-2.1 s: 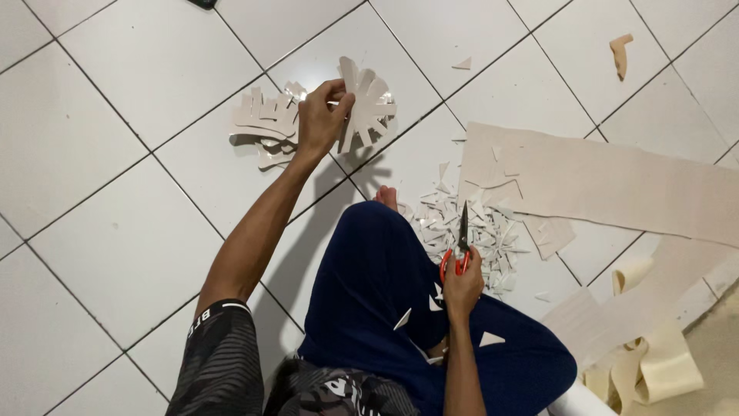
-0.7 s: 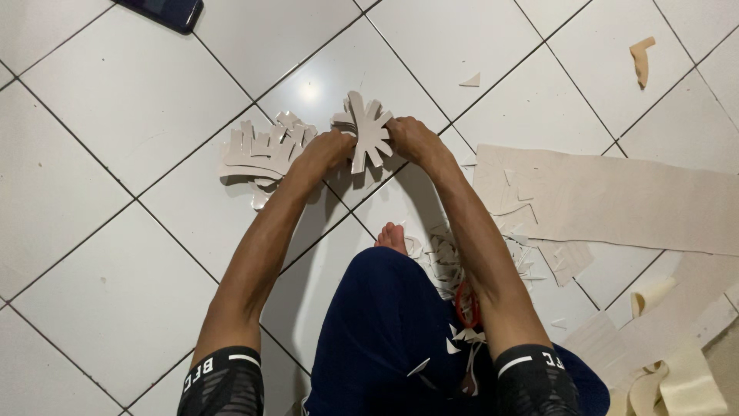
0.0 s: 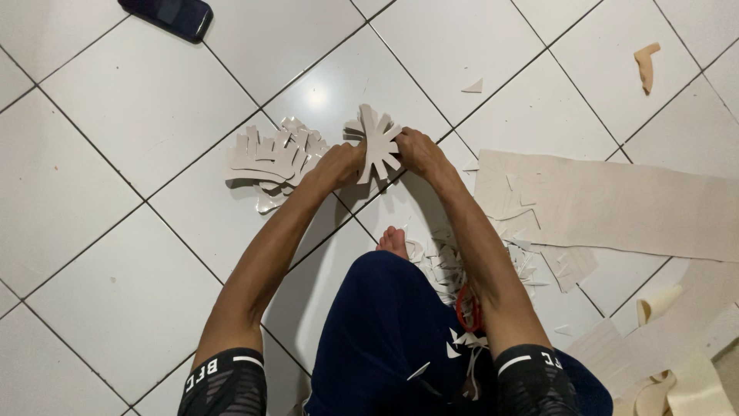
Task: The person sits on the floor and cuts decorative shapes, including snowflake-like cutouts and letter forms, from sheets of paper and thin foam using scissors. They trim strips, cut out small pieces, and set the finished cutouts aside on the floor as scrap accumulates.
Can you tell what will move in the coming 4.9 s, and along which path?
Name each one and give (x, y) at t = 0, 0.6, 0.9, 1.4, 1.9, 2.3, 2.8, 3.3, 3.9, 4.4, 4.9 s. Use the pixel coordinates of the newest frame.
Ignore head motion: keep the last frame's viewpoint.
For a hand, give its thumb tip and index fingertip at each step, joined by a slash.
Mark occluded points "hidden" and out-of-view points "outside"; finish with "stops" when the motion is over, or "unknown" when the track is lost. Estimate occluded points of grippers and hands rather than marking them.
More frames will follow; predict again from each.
stack of fan-shaped cutouts: (376, 144) (388, 157) (393, 159) (446, 227) (494, 344) (518, 391) (529, 402) (537, 401) (518, 385) (520, 389) (524, 396)
left hand: (359, 164)/(365, 144) (393, 137)/(368, 155) (402, 170)/(392, 165) (431, 230)/(430, 226) (462, 335)/(478, 318) (470, 362)/(500, 345) (481, 376)/(505, 359) (491, 379)/(510, 360) (475, 365)/(495, 350) (477, 373)/(497, 352) (484, 384)/(500, 355)
right hand: (393, 151)/(395, 143) (395, 166)/(398, 149) (408, 171)/(405, 152) (480, 251)/(490, 222) (520, 385)/(538, 357) outside outside outside outside outside outside

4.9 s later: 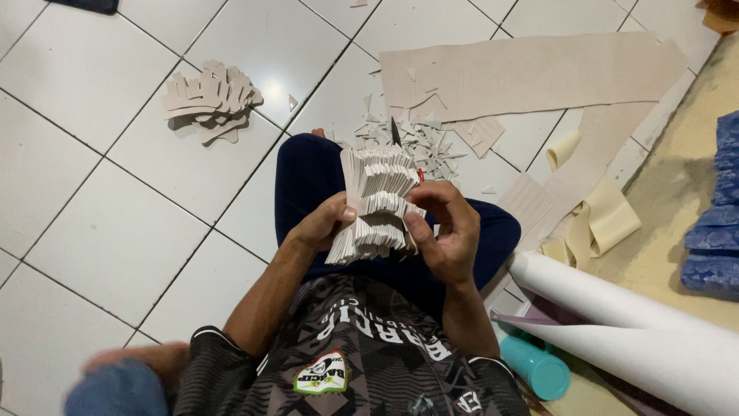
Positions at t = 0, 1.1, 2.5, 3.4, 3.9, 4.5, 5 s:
stack of fan-shaped cutouts: (376, 203) (378, 205) (373, 209) (316, 212) (183, 192) (167, 191) (167, 191)
left hand: (353, 212)/(383, 202) (355, 215)/(384, 201) (357, 221)/(385, 207) (333, 227)/(331, 206) (187, 189)/(191, 200) (257, 167)/(233, 164) (229, 139)/(226, 145)
right hand: (409, 214)/(416, 194) (405, 216)/(407, 197) (389, 221)/(395, 200) (339, 209)/(342, 194) (259, 196)/(262, 179) (216, 138)/(204, 106) (211, 97)/(230, 97)

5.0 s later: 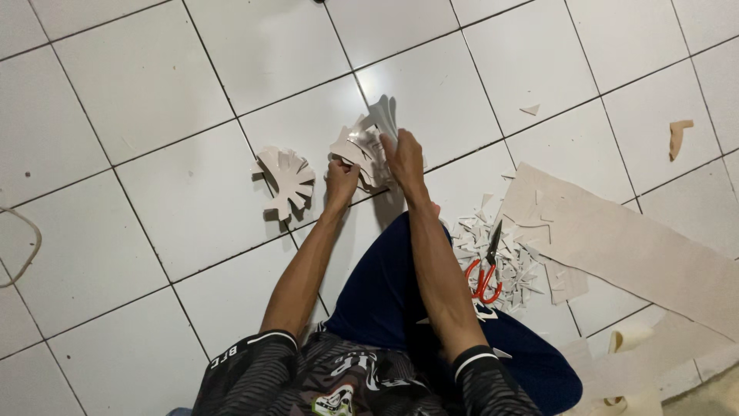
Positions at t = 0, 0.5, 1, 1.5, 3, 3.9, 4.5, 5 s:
stack of letter-like beige cutouts: (382, 120) (380, 140) (375, 147) (388, 136) (376, 170) (426, 182) (407, 316) (452, 306)
bunch of narrow angular beige cutouts: (360, 157) (352, 157) (352, 157) (354, 166) (375, 168) stops
left hand: (360, 161)/(350, 161) (366, 152)/(344, 152) (370, 147)/(359, 154) (364, 163)/(358, 156) (359, 176)/(381, 165) (412, 202)/(407, 171) (409, 293)/(428, 304) (440, 274)/(454, 287)
right hand: (378, 129)/(391, 135) (359, 159)/(376, 153) (361, 170)/(379, 162) (371, 152)/(375, 151) (374, 193)/(382, 176) (403, 191)/(416, 183) (412, 281)/(416, 254) (456, 275)/(462, 251)

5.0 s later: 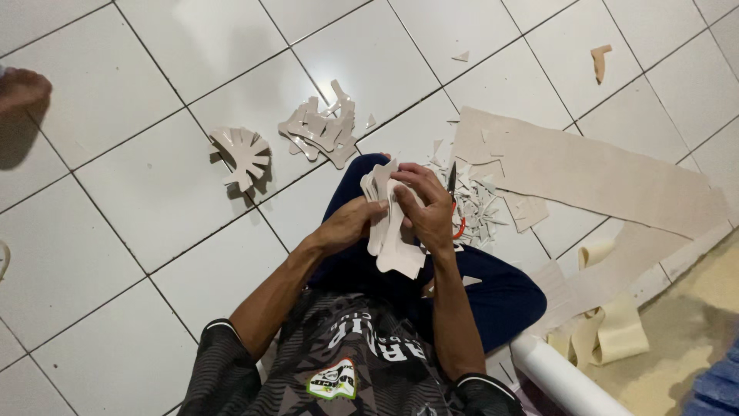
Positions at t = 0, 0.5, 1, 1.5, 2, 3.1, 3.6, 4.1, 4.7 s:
stack of letter-like beige cutouts: (393, 220) (393, 222) (376, 237) (315, 237) (279, 209) (278, 217) stops
bunch of narrow angular beige cutouts: (321, 128) (321, 128) (321, 128) (321, 128) (316, 128) (316, 121) (309, 125) (365, 154) (438, 195)
left hand: (381, 198)/(400, 211) (377, 188)/(384, 199) (387, 255)/(390, 238) (327, 229)/(330, 231) (289, 218)/(261, 203) (311, 144)/(288, 137) (305, 146)/(309, 133) (347, 156)/(364, 154) (429, 205)/(431, 192)
right hand: (392, 191)/(394, 169) (435, 199)/(432, 195) (371, 211)/(370, 195) (324, 207)/(312, 199) (302, 170)/(308, 147) (320, 132)/(325, 119) (324, 142)/(326, 127) (362, 177)/(382, 138) (442, 211)/(434, 188)

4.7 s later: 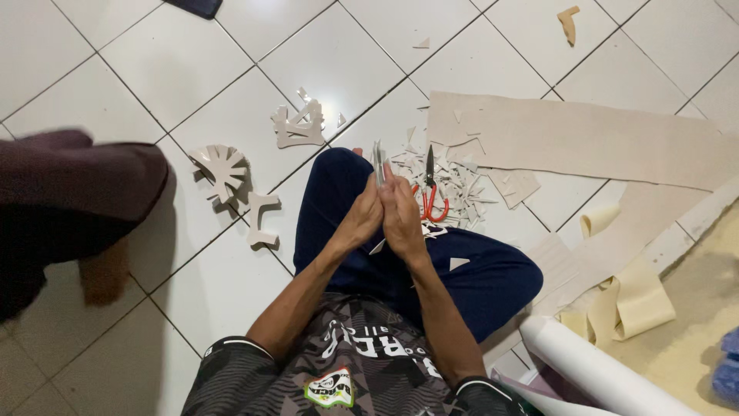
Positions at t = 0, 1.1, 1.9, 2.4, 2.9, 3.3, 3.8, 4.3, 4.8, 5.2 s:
bunch of narrow angular beige cutouts: (380, 168) (271, 167) (246, 197) (247, 196) (257, 145) (305, 179) (306, 185) (267, 242) (256, 217) (258, 213)
left hand: (384, 183)/(388, 172) (282, 172)/(300, 170) (269, 193)/(281, 197) (265, 190)/(277, 189) (265, 154)/(288, 146) (330, 191)/(336, 170) (328, 177)/(345, 178) (280, 238)/(283, 237) (272, 225)/(255, 218) (277, 220)/(259, 199)
right hand: (390, 184)/(384, 165) (291, 146)/(289, 138) (305, 151)/(306, 142) (297, 140)/(301, 127) (267, 151)/(266, 140) (319, 165)/(319, 137) (336, 168)/(329, 140) (285, 217)/(286, 207) (266, 222)/(265, 197) (275, 210)/(272, 193)

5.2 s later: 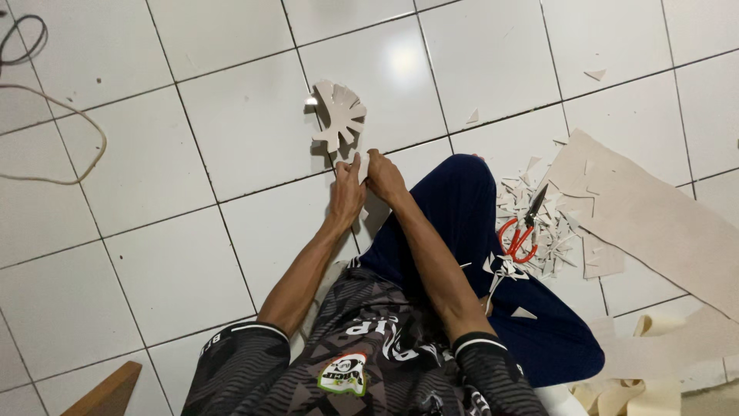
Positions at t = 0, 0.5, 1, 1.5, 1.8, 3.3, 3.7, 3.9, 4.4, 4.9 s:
stack of letter-like beige cutouts: (352, 168) (445, 235) (527, 281) (550, 277) (554, 284) (556, 303) (552, 302) (554, 308) stops
left hand: (364, 182)/(356, 154) (453, 248)/(469, 235) (531, 294)/(527, 283) (554, 294)/(549, 279) (555, 305)/(551, 287) (555, 330)/(555, 316) (555, 334)/(553, 321) (557, 338)/(556, 325) (554, 339)/(548, 325) (552, 338)/(546, 324)
right hand: (365, 170)/(368, 151) (438, 221)/(440, 173) (522, 250)/(534, 218) (563, 276)/(597, 256) (564, 286)/(603, 270) (566, 314)/(602, 308) (563, 312)/(593, 294) (563, 316)/(595, 309) (562, 319)/(592, 292) (560, 323)/(587, 308)

